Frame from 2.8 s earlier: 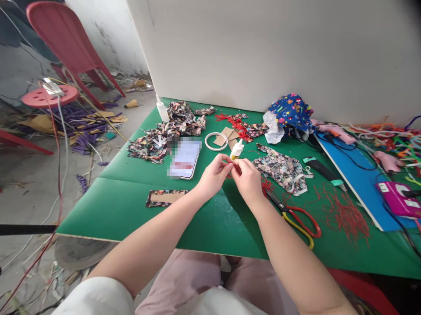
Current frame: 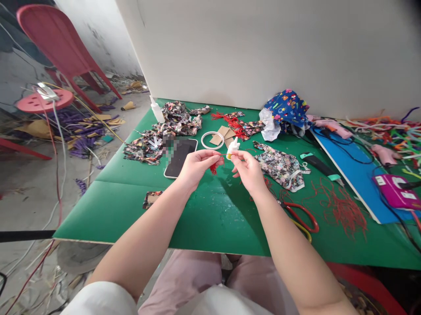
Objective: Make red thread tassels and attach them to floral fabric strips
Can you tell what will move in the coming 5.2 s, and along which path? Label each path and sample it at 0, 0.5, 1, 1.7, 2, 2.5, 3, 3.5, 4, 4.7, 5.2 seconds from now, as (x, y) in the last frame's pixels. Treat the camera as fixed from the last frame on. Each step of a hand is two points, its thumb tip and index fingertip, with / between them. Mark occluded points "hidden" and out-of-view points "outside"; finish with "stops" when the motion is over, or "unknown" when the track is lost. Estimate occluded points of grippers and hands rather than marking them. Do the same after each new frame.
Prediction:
red thread tassel: (216, 164) (217, 168) (214, 168) (215, 163) (219, 171) (221, 164) (217, 172) stops
left hand: (221, 156)/(220, 156) (224, 159)/(224, 160) (220, 159)/(220, 159) (216, 158)/(216, 157) (221, 160)/(221, 160) (221, 163)/(221, 163) (225, 165)/(223, 166) stops
right hand: (233, 157)/(232, 152) (226, 163)/(224, 160) (222, 168)/(224, 169) (220, 167)/(221, 175) (214, 169)/(214, 172) (227, 163)/(225, 166) (224, 165)/(223, 161) (226, 162)/(225, 163) (229, 159)/(227, 161) (227, 163)/(224, 164) (226, 166)/(223, 164)

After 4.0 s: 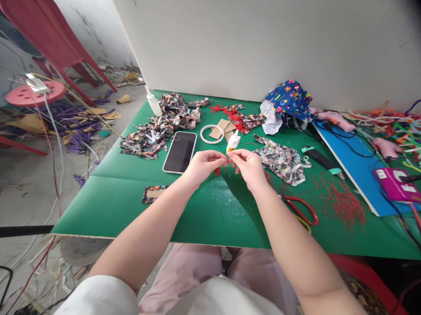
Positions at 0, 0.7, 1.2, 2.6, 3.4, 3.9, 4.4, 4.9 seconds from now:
right hand: (230, 153)/(227, 155) (228, 158)/(225, 158) (226, 160)/(223, 158) (226, 162)/(221, 153) (226, 160)/(219, 157) (228, 159)/(223, 159) (227, 161)/(221, 161) (227, 157)/(225, 158)

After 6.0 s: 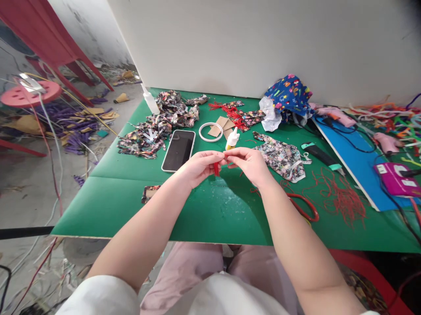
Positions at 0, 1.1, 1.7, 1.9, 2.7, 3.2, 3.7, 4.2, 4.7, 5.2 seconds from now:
red thread tassel: (216, 168) (216, 168) (216, 168) (216, 168) (216, 167) (218, 165) (219, 166) (222, 163) (230, 160) (229, 161)

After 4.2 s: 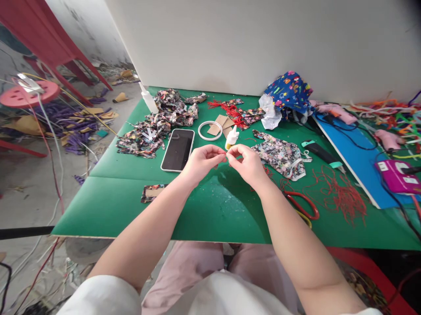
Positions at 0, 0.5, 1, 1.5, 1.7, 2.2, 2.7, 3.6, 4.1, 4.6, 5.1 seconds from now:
red thread tassel: (222, 162) (229, 158) stops

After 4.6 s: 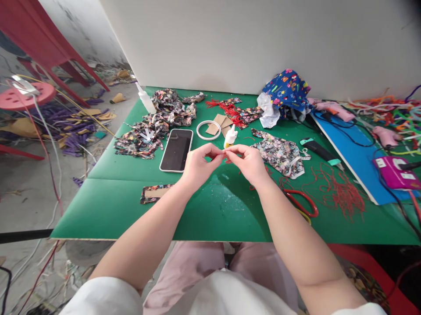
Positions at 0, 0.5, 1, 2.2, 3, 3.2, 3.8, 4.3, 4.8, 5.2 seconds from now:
red thread tassel: (227, 159) (227, 159) (226, 158) (221, 163) stops
right hand: (226, 152)/(222, 151) (225, 153)/(222, 153) (226, 152)/(225, 154) (230, 149)/(230, 152) (232, 146)/(231, 141) (229, 150)/(229, 147) (228, 152)/(227, 153) (229, 153)/(225, 150) (224, 157)/(223, 151) (225, 154)/(224, 153)

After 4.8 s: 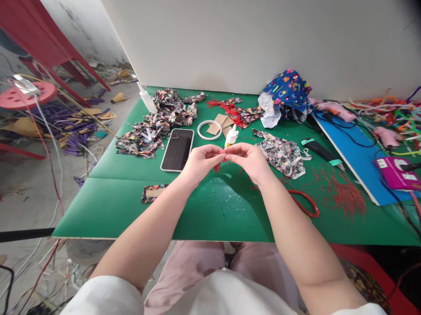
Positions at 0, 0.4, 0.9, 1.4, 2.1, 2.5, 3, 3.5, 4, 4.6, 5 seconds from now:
right hand: (225, 157)/(224, 151) (226, 154)/(225, 153) (226, 155)/(224, 151) (226, 156)/(223, 152) (227, 156)/(221, 157) (227, 154)/(226, 155) (225, 155)/(228, 154) (225, 157)/(229, 156) (226, 155)/(229, 155) (231, 150)/(228, 149) (236, 147)/(233, 146)

